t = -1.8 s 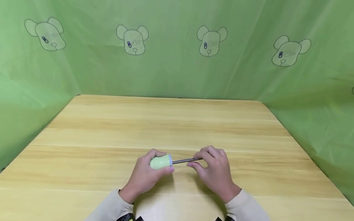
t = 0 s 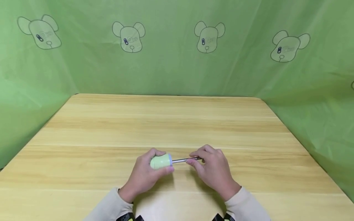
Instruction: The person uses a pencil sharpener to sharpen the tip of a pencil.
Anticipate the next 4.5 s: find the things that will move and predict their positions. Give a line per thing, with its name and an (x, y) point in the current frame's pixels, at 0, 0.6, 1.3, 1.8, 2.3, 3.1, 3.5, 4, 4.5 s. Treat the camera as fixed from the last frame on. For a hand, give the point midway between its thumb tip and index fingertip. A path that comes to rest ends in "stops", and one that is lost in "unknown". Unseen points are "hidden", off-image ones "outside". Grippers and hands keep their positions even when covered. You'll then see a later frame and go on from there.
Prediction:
dark striped pencil: (188, 160) (186, 162) (186, 158) (187, 166) (187, 158) (187, 161) (186, 160) (188, 170) (187, 161)
right hand: (197, 160) (197, 164) (196, 159) (197, 169) (197, 158) (197, 162) (196, 159) (197, 171) (195, 163)

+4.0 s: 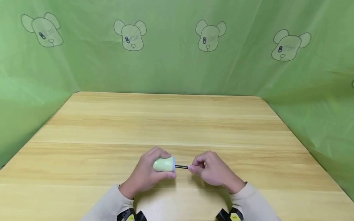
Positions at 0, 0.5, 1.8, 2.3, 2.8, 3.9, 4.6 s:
green pencil sharpener with blue lid: (164, 165) (161, 158) (163, 161) (162, 161) (152, 154) (155, 152) (156, 155)
dark striped pencil: (189, 168) (188, 158) (188, 160) (187, 160) (204, 143) (210, 143) (206, 157)
left hand: (181, 165) (179, 159) (180, 162) (178, 158) (172, 150) (167, 150) (168, 152)
right hand: (198, 169) (196, 160) (197, 161) (200, 158) (215, 147) (217, 141) (212, 151)

